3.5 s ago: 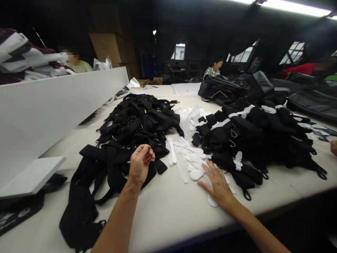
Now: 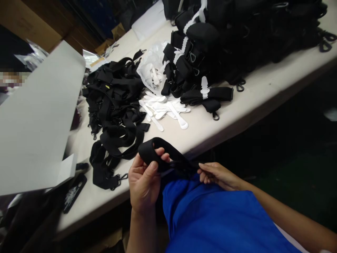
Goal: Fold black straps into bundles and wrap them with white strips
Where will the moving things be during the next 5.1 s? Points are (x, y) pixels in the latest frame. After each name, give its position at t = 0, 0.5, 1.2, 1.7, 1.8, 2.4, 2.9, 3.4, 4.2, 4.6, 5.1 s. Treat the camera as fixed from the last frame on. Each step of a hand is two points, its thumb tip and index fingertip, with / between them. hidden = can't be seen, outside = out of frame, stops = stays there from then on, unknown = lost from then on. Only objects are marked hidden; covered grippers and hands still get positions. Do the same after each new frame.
black strap with buckle and hooks: (166, 150) (166, 151) (182, 160) (157, 151) (159, 151) (158, 151) (162, 152) (175, 150) (176, 159) (175, 158) (170, 153)
left hand: (157, 163)/(150, 149) (153, 166)/(153, 156) (161, 166)/(166, 169) (148, 173)/(143, 164) (147, 170)/(147, 167) (146, 150)/(142, 135) (150, 140)/(145, 125) (158, 131)/(159, 130) (160, 158)/(165, 142) (158, 156)/(159, 139) (162, 144)/(162, 132)
right hand: (199, 164)/(199, 174) (187, 162)/(184, 145) (196, 150)/(199, 159) (184, 184)/(173, 147) (184, 178)/(176, 143) (182, 164)/(171, 167) (184, 164)/(174, 177) (190, 162)/(184, 164) (188, 177)/(182, 151) (192, 163)/(180, 147) (189, 155)/(171, 160)

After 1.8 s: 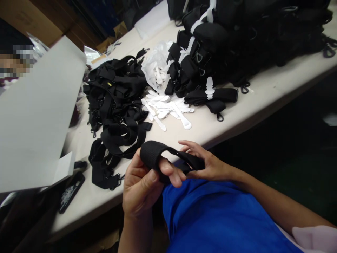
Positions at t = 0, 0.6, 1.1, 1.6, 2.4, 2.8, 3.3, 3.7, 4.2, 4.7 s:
black strap with buckle and hooks: (166, 150) (165, 150) (169, 150) (180, 150) (181, 159) (180, 158) (176, 152) (179, 154) (183, 148) (202, 152)
left hand: (157, 169)/(158, 165) (155, 148)/(152, 132) (160, 138)/(154, 122) (162, 129)/(162, 129) (164, 158)/(170, 141) (163, 155)/(165, 137) (169, 143)/(169, 131) (176, 143)/(176, 141) (176, 144)/(183, 137) (207, 167)/(191, 139)
right hand: (189, 178)/(181, 142) (188, 164)/(176, 166) (191, 164)/(180, 177) (197, 162)/(190, 164) (192, 177)/(186, 151) (196, 163)/(184, 147) (196, 155)/(176, 160) (189, 161)/(185, 162) (188, 154)/(184, 149) (195, 159)/(190, 150)

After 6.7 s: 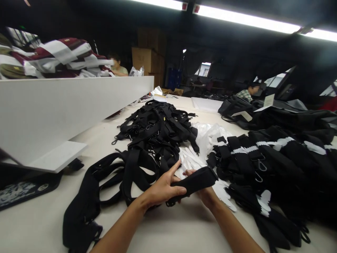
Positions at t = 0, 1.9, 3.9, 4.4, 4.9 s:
black strap with buckle and hooks: (194, 183) (181, 188) hidden (189, 173) (180, 184)
left hand: (187, 191)/(178, 161) (184, 183)/(180, 174) unknown
right hand: (188, 171)/(186, 174) (182, 179)/(183, 180) unknown

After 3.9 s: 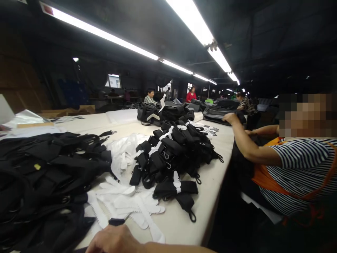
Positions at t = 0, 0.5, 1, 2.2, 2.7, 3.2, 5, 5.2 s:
black strap with buckle and hooks: hidden (89, 236) outside (208, 133) hidden hidden hidden hidden
white wrapping strip: hidden outside outside (205, 131) hidden hidden hidden hidden

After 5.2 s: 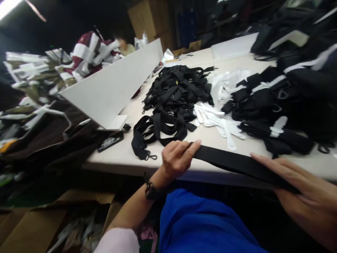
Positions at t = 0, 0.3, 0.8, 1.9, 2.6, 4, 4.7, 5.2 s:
black strap with buckle and hooks: (234, 162) (203, 172) (229, 181) (217, 160) (198, 157) (207, 135) (211, 144) (245, 182)
left hand: (193, 152)/(202, 144) (198, 149)/(197, 143) (223, 168)/(240, 161) (218, 137)/(222, 129) (188, 126)/(188, 124) (195, 100)/(213, 94) (197, 107)/(201, 100) (278, 247)/outside

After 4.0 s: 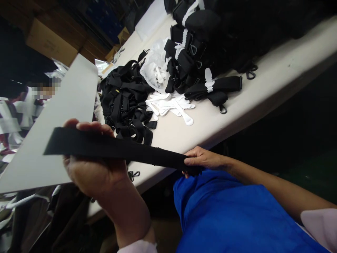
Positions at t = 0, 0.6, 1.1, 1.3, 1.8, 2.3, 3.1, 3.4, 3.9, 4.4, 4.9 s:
black strap with buckle and hooks: (126, 150) (142, 150) (181, 167) (196, 149) (197, 159) (158, 127) (120, 119) (121, 117) (118, 117) (133, 113) (140, 113)
white wrapping strip: hidden hidden hidden hidden hidden hidden hidden (148, 107) (136, 103) (148, 114) (135, 116)
left hand: (80, 133)/(76, 124) (104, 128)/(101, 120) (170, 246)/(189, 252) (177, 182)/(189, 172) (211, 180)/(211, 165) (160, 133)/(162, 135) (121, 117)/(126, 115) (123, 117)/(128, 115) (118, 119)/(126, 114) (135, 122)/(136, 114) (138, 121)/(142, 119)
right hand: (184, 161)/(183, 170) (188, 174)/(180, 172) (182, 145)/(183, 150) (189, 136)/(190, 140) (187, 139)/(185, 138) (180, 117)/(179, 111) (151, 121)/(152, 112) (151, 117)/(152, 114) (137, 112)/(146, 113) (142, 117)/(149, 117) (141, 119)/(147, 119)

